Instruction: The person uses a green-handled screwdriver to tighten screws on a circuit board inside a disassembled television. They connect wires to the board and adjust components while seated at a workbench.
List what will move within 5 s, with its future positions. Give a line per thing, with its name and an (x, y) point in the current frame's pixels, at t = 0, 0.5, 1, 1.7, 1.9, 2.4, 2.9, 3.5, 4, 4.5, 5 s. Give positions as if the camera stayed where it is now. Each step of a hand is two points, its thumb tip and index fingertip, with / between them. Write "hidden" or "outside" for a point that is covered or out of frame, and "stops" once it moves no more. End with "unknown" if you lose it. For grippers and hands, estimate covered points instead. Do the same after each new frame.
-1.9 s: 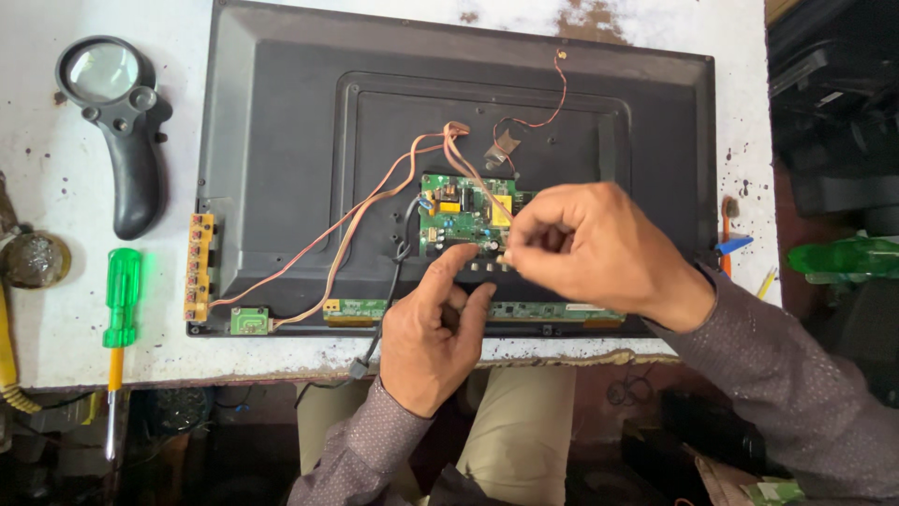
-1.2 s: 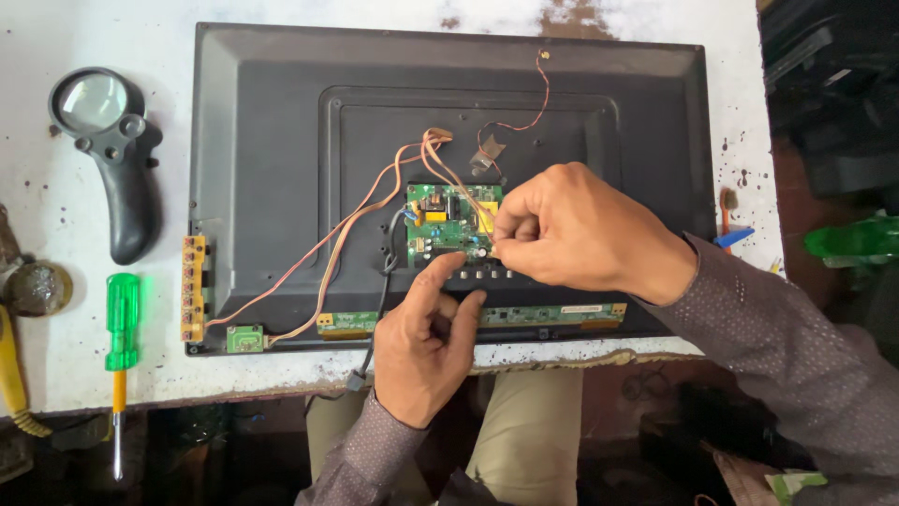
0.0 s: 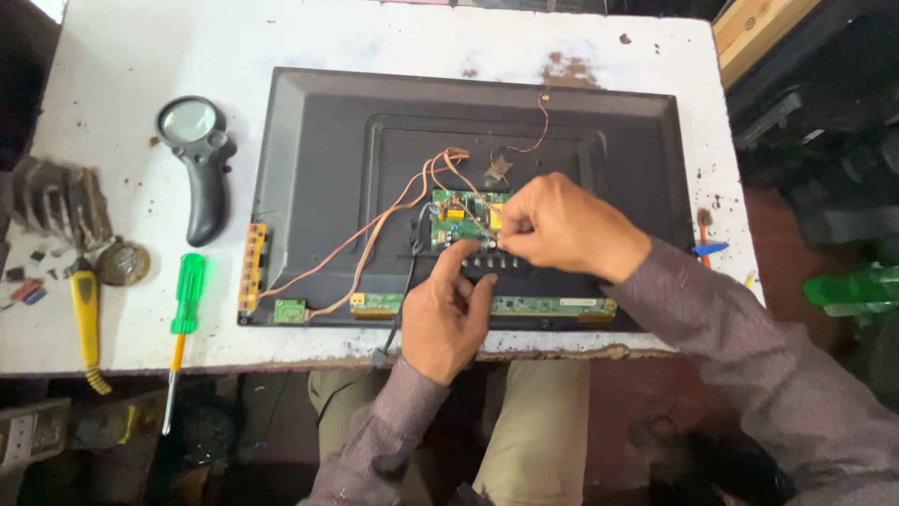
orange ribbon wire harness: (444, 162) (441, 167) (441, 176) (441, 172) (445, 167) (457, 181) (461, 190) (464, 191) (440, 191) (445, 185) (445, 185)
left hand: (490, 280)/(475, 246) (489, 291)/(474, 257) (409, 305)/(393, 282) (387, 212)/(396, 195) (400, 218)/(409, 194) (436, 174)/(443, 175) (428, 204)/(453, 181) (427, 197)/(454, 186) (411, 201)/(423, 164) (307, 329)/(290, 292) (281, 388)/(272, 371)
right hand: (508, 241)/(513, 242) (509, 248)/(516, 248) (494, 217)/(499, 221) (437, 162)/(431, 165) (462, 170)/(444, 159) (464, 185)/(460, 176) (470, 190)/(456, 187) (462, 194)/(456, 188) (628, 153)/(631, 144) (696, 194)/(669, 206) (548, 109)/(539, 104)

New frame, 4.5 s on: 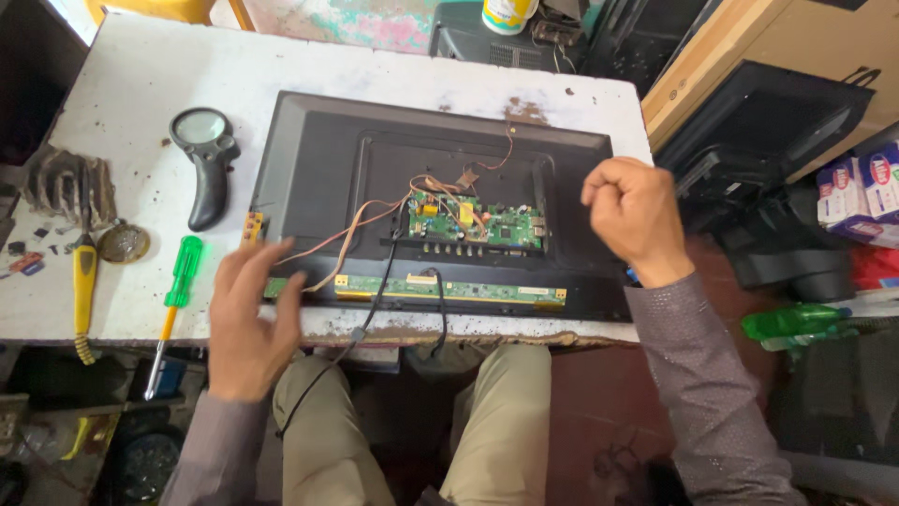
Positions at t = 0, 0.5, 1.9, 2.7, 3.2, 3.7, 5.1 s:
thin red wire with connector: (507, 156) (500, 148) (510, 181) (505, 189) (502, 189) (503, 193) hidden
left hand: (294, 280)/(284, 244) (263, 342)/(257, 325) (519, 204)/(519, 213) (526, 249)/(518, 222) (522, 251)/(516, 246) (522, 254)/(516, 252) (362, 461)/(352, 428)
right hand: (610, 182)/(592, 193) (502, 124)/(495, 121) (532, 203)/(532, 205) (529, 198)/(536, 194) (528, 196)/(536, 195) (519, 204)/(525, 201) (500, 429)/(495, 438)

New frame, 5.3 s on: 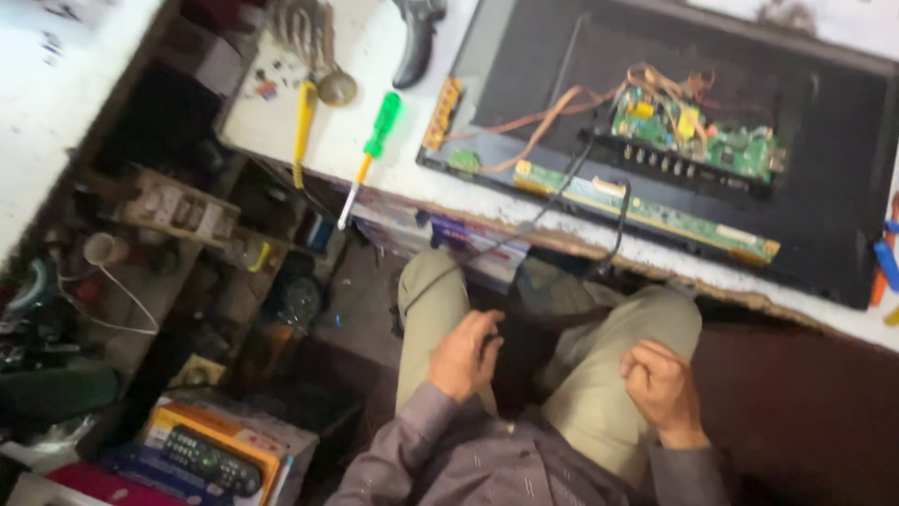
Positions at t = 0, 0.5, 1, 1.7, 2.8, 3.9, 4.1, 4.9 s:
black power cord with taped joint: (548, 204) (548, 204) (548, 204) (548, 204) (548, 204) (555, 163) (537, 171) (543, 170)
curved black cable: (622, 222) (622, 222) (622, 222) (622, 222) (622, 222) (709, 192) hidden hidden
left hand: (499, 340)/(502, 313) (500, 336)/(503, 308) (486, 337)/(488, 314) (490, 325)/(495, 292) (481, 303)/(483, 288) (545, 180)/(544, 162) (545, 173)/(542, 162) (547, 184)/(549, 160)
right hand: (640, 361)/(630, 367) (615, 377)/(620, 383) (623, 396)/(623, 394) (646, 339)/(648, 332) (590, 301)/(602, 284) (752, 214)/(767, 190) (736, 204)/(746, 177) (694, 230)/(701, 209)

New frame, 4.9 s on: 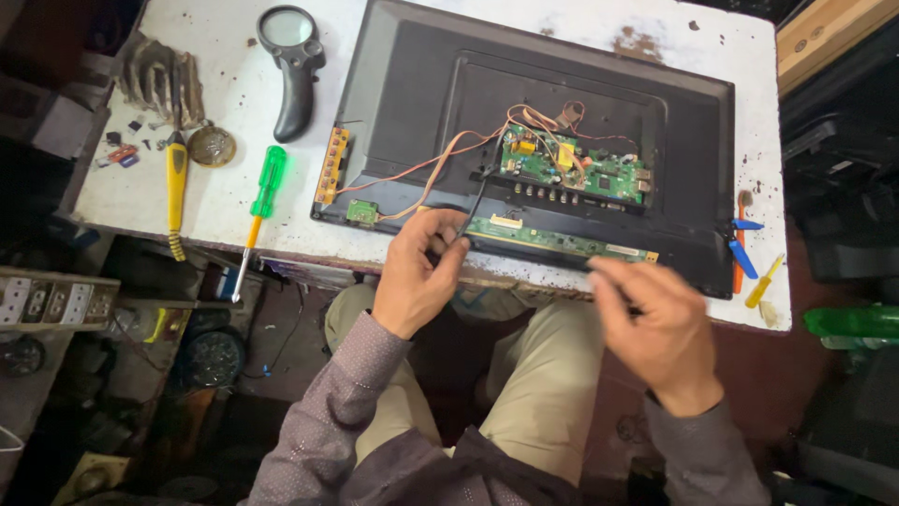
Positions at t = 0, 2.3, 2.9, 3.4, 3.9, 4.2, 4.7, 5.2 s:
green-handled screwdriver: (260, 214) (293, 193) (484, 240) (586, 178) (567, 172) stops
black power cord with taped joint: (458, 236) (427, 237) stops
left hand: (465, 243)/(463, 221) (309, 212)/(296, 210) (445, 263)/(459, 233) (501, 233)/(533, 186) (494, 231)/(530, 185) (492, 231)/(529, 186) (492, 230)/(528, 185) (548, 186)/(574, 150)

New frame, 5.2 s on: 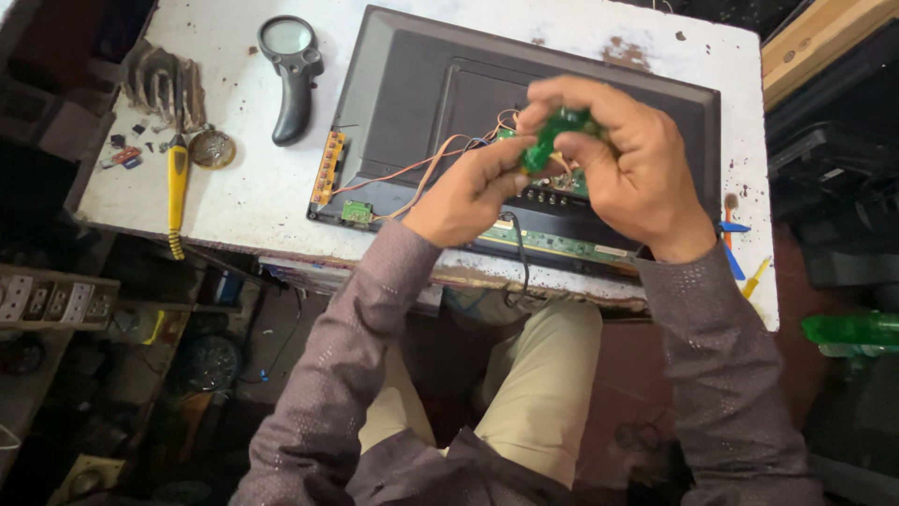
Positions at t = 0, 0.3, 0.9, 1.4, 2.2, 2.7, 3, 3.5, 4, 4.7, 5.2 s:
green-handled screwdriver: (535, 160) (540, 158) (542, 158) (541, 150) (524, 157) (727, 167) (698, 164) (696, 160) (696, 160) (799, 149) (653, 184)
black power cord with taped joint: (397, 222) (397, 222) (397, 222) (402, 237) (416, 224) (396, 247) (387, 256) (390, 237) (385, 231) (398, 224) (398, 224)
curved black cable: (523, 253) (523, 253) (523, 253) (523, 253) (523, 253) (523, 253) (523, 253) (523, 253) (523, 253) (529, 272) hidden
left hand: (525, 179)/(549, 143) (527, 177)/(542, 166) (538, 184)/(533, 148) (529, 173)/(503, 171) (504, 201)/(499, 200) (460, 175)/(457, 176) (459, 180)/(455, 162) (458, 182)/(458, 175) (458, 173)/(454, 171) (532, 243)/(525, 233) (572, 237)/(569, 208)
right hand: (563, 137)/(542, 107) (564, 129)/(556, 85) (561, 124)/(554, 76) (511, 166)/(525, 125) (506, 166)/(515, 141) (718, 177)/(728, 153) (694, 169)/(713, 149) (626, 213)/(631, 199) (629, 208)/(630, 199) (753, 161)/(753, 158) (613, 192)/(620, 192)

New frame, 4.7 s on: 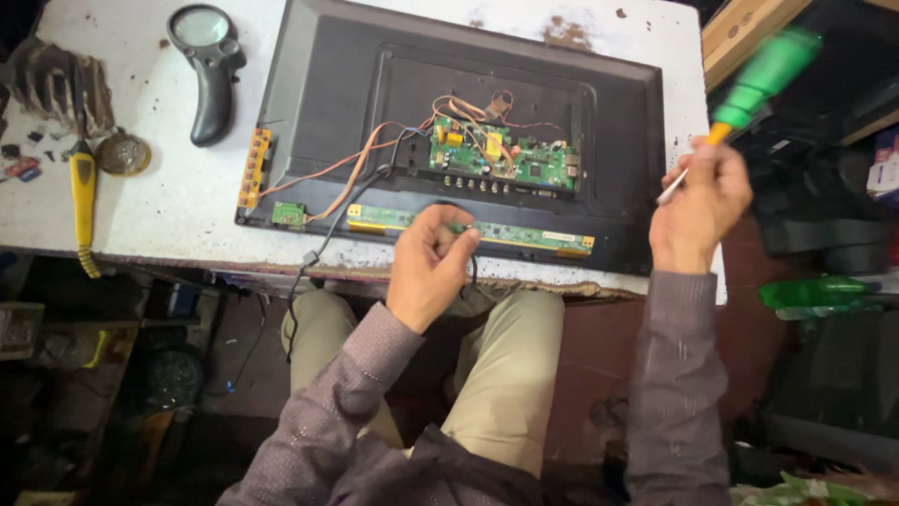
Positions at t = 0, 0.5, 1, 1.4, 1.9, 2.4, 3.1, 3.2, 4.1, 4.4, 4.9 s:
green-handled screwdriver: (728, 124) (586, 168) (579, 166) (561, 152) (559, 152) (559, 151) (560, 147) (560, 138) (562, 141) (563, 143) (686, 137)
left hand: (475, 235)/(468, 225) (516, 225)/(511, 196) (529, 206)/(524, 201) (527, 185)/(523, 198) (528, 190)/(520, 198) (531, 195)/(523, 192) (528, 196)/(523, 200) (529, 194)/(524, 199) (531, 191)/(526, 191) (531, 195)/(526, 193) (521, 187)/(510, 182)
right hand: (688, 138)/(688, 135) (551, 177)/(558, 177) (547, 182)/(558, 180) (540, 172)/(545, 160) (577, 115)/(586, 89) (583, 111)/(575, 83) (597, 96)/(587, 78) (586, 116)/(579, 96) (538, 164)/(537, 155) (545, 171)/(539, 156) (638, 146)/(645, 138)

